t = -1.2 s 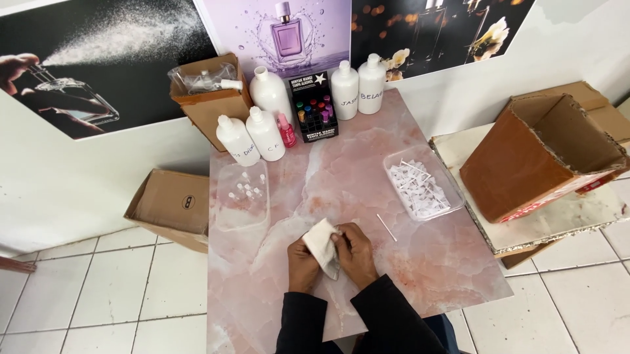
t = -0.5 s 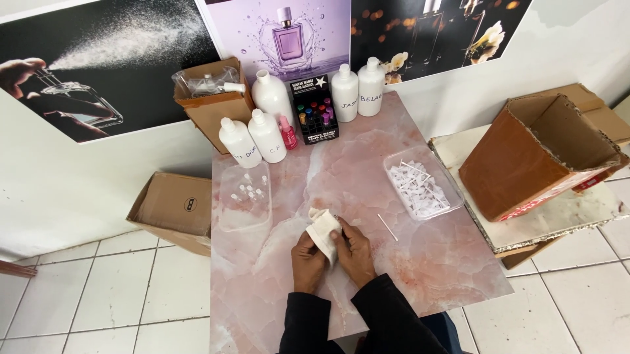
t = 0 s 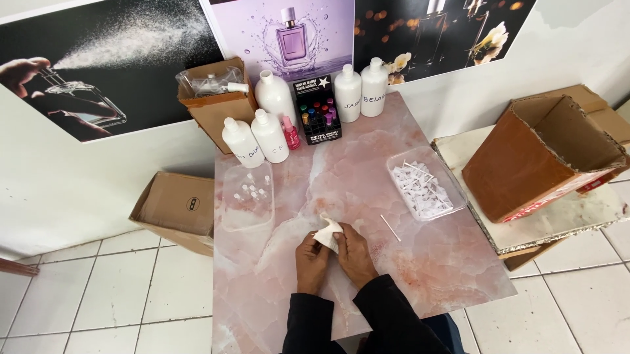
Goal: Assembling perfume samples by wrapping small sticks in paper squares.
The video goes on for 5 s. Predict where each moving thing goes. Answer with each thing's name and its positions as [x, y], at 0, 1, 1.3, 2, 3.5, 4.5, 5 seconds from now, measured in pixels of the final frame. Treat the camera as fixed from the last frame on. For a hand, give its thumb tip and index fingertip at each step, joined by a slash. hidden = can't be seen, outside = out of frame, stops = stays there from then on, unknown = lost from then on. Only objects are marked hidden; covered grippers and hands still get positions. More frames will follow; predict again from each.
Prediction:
left hand: [333, 238]/[333, 231] [322, 242]/[320, 231] [328, 240]/[326, 226] [329, 242]/[328, 232] [337, 244]/[333, 232] [331, 239]/[323, 229] [335, 239]/[329, 229]
right hand: [337, 233]/[333, 225] [332, 241]/[330, 235] [336, 237]/[331, 225] [330, 245]/[326, 231] [333, 231]/[337, 249] [341, 244]/[334, 242] [342, 241]/[336, 224]

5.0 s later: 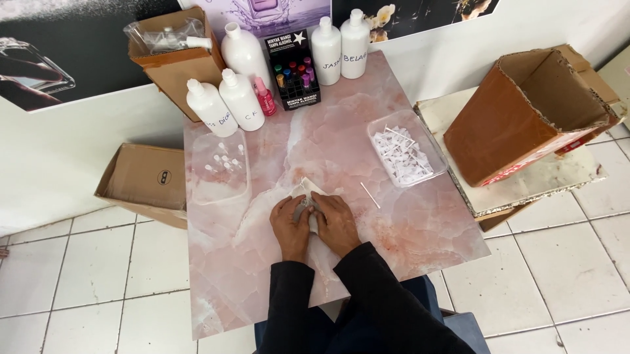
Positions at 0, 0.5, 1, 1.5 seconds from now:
left hand: [312, 206]/[305, 197] [312, 210]/[298, 188] [313, 213]/[296, 189] [302, 211]/[290, 189]

